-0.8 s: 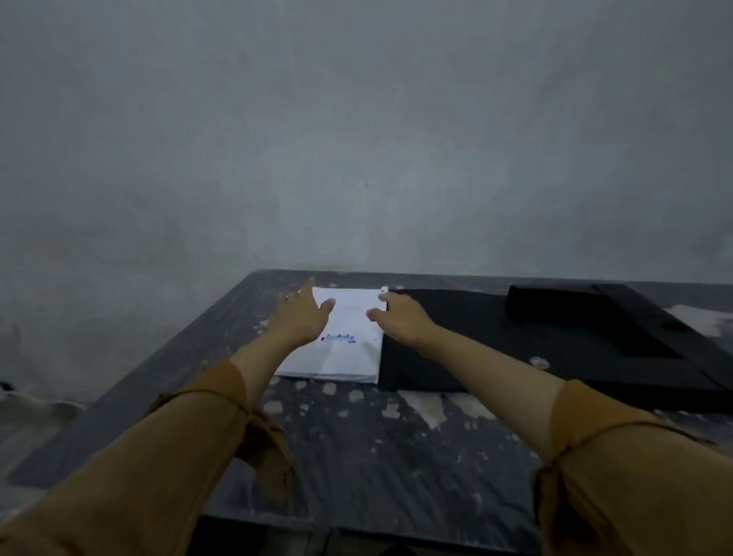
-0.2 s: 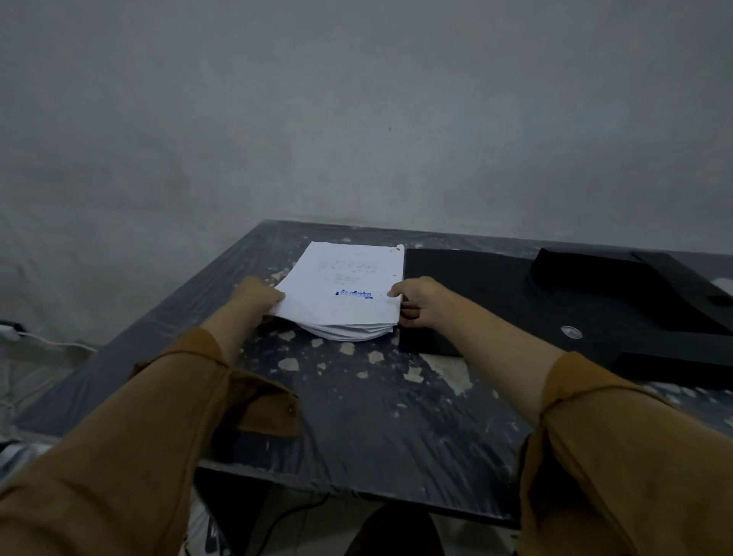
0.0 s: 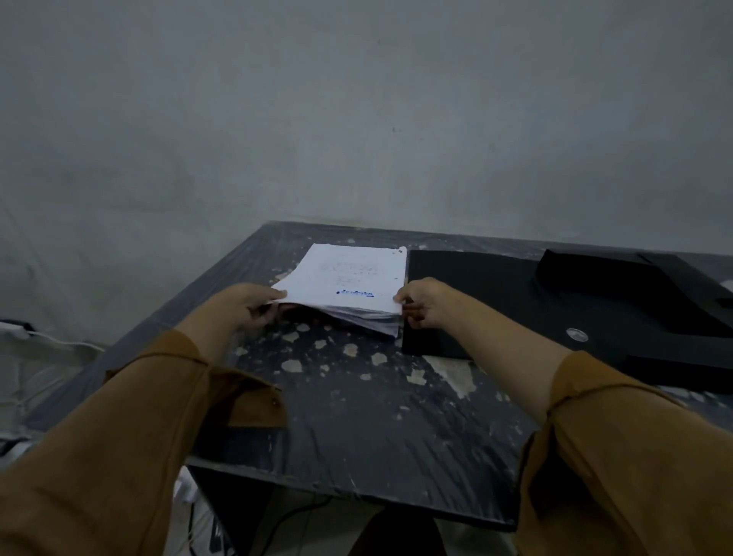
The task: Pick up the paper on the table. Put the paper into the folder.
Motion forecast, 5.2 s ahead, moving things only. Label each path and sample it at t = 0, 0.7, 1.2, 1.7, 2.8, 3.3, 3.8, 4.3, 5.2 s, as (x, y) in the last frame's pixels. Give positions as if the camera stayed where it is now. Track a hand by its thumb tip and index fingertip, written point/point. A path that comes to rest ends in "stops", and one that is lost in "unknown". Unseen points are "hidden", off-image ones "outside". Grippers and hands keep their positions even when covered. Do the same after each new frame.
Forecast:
stack of white printed paper: (347, 282) (448, 211) (503, 210) (508, 209) (481, 292) (538, 306) (535, 297) (537, 299) (612, 300)
black box folder: (570, 312) (570, 312) (570, 312) (570, 312) (570, 312) (570, 312) (604, 313) (580, 309) (501, 306)
left hand: (285, 297)/(282, 301) (396, 264)/(386, 235) (437, 147)/(430, 140) (442, 91)/(437, 106) (430, 299)/(419, 300) (477, 305)/(465, 301) (466, 298)/(461, 293) (473, 303)/(467, 295) (545, 325)/(541, 316)
right hand: (398, 304)/(399, 301) (496, 264)/(491, 239) (561, 188)/(557, 179) (597, 88)/(587, 115) (535, 315)/(529, 313) (615, 349)/(610, 310) (637, 357)/(622, 324) (621, 317)/(623, 295) (664, 330)/(678, 305)

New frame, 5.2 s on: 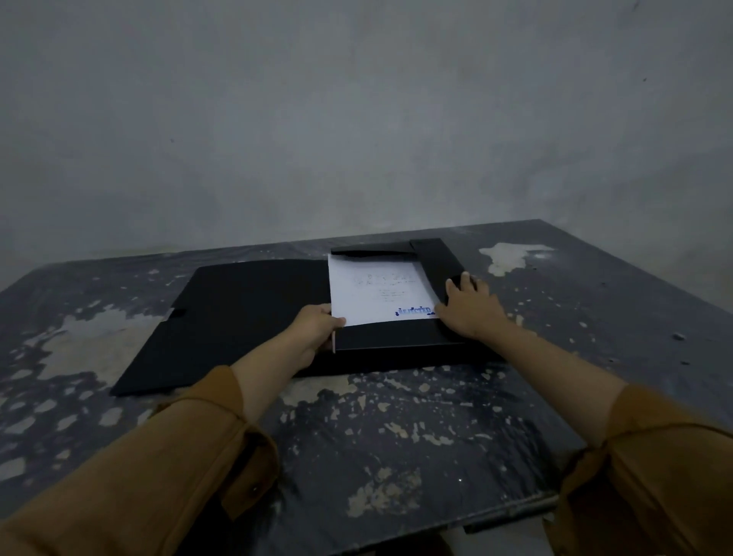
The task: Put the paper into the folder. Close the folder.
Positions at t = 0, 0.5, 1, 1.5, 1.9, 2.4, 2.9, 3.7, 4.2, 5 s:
black box folder: (326, 307) (331, 304) (332, 309) (338, 312) (332, 296) (386, 310) (417, 293) (406, 302) (393, 305) (359, 314)
left hand: (343, 323)/(344, 313) (353, 319)/(351, 315) (327, 309)/(323, 292) (175, 367)/(149, 338) (102, 330)/(47, 324) (301, 296)/(301, 275) (356, 323)/(367, 300) (351, 293)/(355, 275) (329, 296)/(315, 283) (294, 298)/(292, 294)
right hand: (439, 302)/(450, 276) (437, 304)/(449, 278) (361, 308)/(353, 287) (273, 368)/(248, 379) (258, 339)/(237, 346) (311, 250)/(327, 260) (432, 301)/(406, 292) (446, 291)/(453, 282) (448, 277)/(448, 280) (408, 277)/(416, 288)

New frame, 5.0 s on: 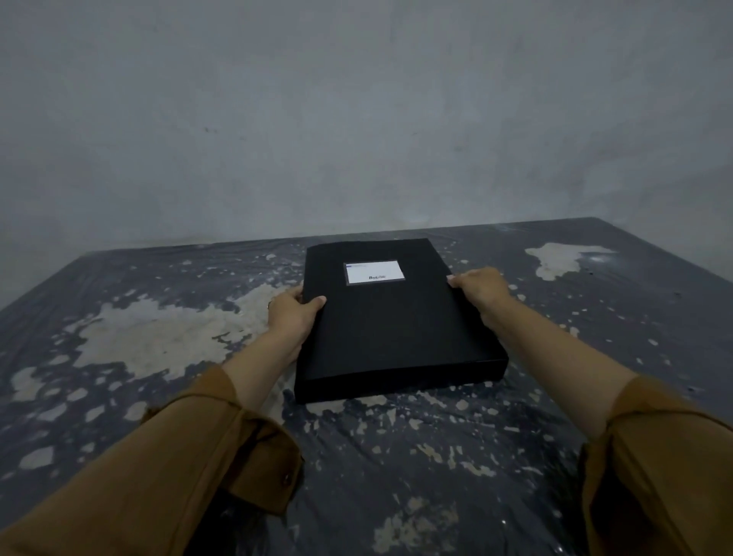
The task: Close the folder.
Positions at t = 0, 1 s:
right hand: (445, 278)/(453, 291) (463, 304)/(462, 285)

